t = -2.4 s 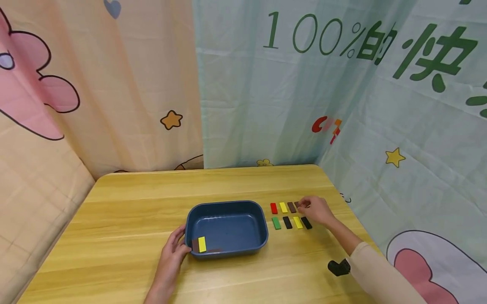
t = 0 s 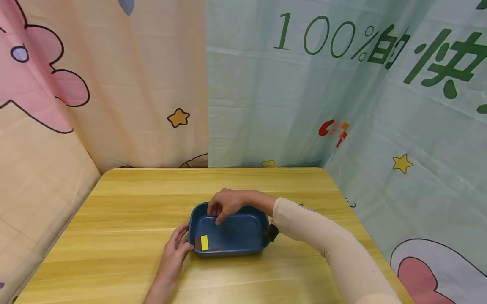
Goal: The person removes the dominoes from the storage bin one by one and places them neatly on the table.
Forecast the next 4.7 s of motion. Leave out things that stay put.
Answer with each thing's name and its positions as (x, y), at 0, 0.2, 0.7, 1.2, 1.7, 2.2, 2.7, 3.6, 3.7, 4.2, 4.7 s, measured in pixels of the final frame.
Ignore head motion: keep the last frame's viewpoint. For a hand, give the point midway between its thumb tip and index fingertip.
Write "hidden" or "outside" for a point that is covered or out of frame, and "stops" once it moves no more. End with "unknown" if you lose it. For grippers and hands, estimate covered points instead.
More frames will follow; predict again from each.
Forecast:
yellow domino: (204, 242) (204, 242) (203, 243) (204, 238) (210, 228) (220, 219) (235, 211) (270, 212) (273, 214) (283, 234) (283, 241)
right hand: (210, 221) (203, 225) (201, 242) (201, 239) (202, 229) (213, 219) (229, 209) (266, 209) (270, 210) (280, 231) (280, 239)

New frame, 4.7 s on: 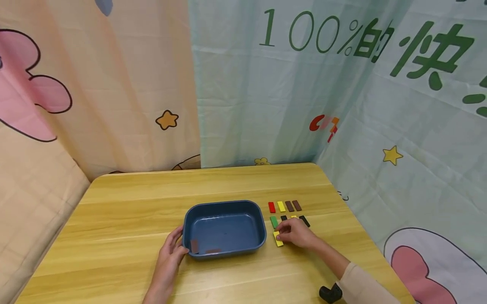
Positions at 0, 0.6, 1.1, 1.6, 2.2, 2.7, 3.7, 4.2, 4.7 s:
brown domino: (195, 246) (195, 246) (195, 246) (195, 246) (195, 246) (195, 246) (193, 246) (195, 244) (203, 230)
right hand: (275, 237) (276, 238) (271, 220) (253, 216) (228, 216) (206, 220) (190, 246) (191, 244) (194, 230)

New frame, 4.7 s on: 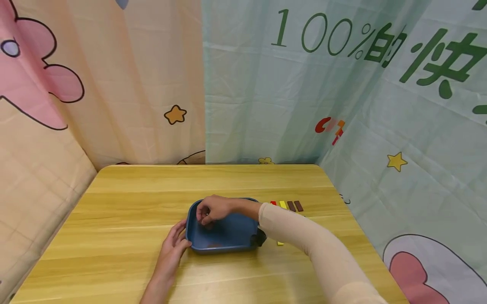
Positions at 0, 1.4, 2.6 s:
brown domino: (207, 225) (250, 213) (288, 220)
right hand: (198, 224) (243, 209) (284, 215)

